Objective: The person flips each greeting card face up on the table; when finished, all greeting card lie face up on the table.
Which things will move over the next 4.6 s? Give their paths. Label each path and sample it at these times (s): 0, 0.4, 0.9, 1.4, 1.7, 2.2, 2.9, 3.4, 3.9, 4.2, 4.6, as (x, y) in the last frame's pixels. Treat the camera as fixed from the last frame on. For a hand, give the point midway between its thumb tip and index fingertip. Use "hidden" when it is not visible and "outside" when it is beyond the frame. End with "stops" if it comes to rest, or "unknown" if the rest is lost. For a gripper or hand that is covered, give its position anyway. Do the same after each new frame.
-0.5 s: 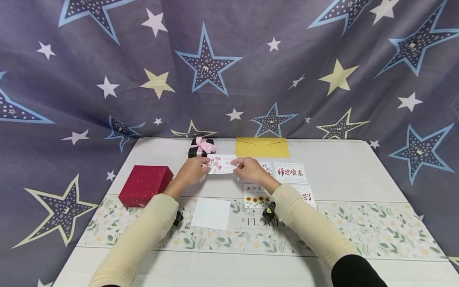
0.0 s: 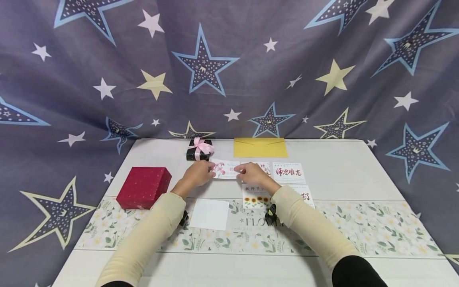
left hand: (211, 169) (210, 171) (209, 174) (210, 176) (208, 181) (198, 206) (194, 213) stops
right hand: (230, 172) (230, 173) (229, 174) (228, 173) (227, 178) (226, 195) (224, 206) (226, 213) (226, 214) (222, 207) (223, 204)

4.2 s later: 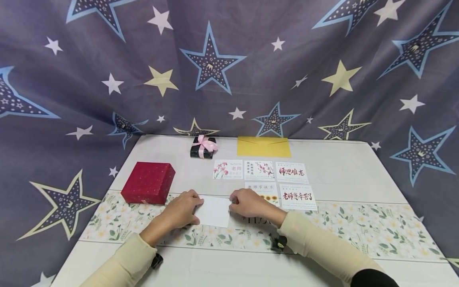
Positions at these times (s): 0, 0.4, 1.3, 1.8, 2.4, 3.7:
greeting card with red calligraphy: (213, 211) (213, 211) (213, 203) (214, 188) (220, 184) (228, 190)
left hand: (198, 211) (198, 211) (193, 199) (193, 187) (201, 184) (213, 189)
right hand: (225, 204) (226, 201) (223, 193) (224, 182) (229, 188) (234, 192)

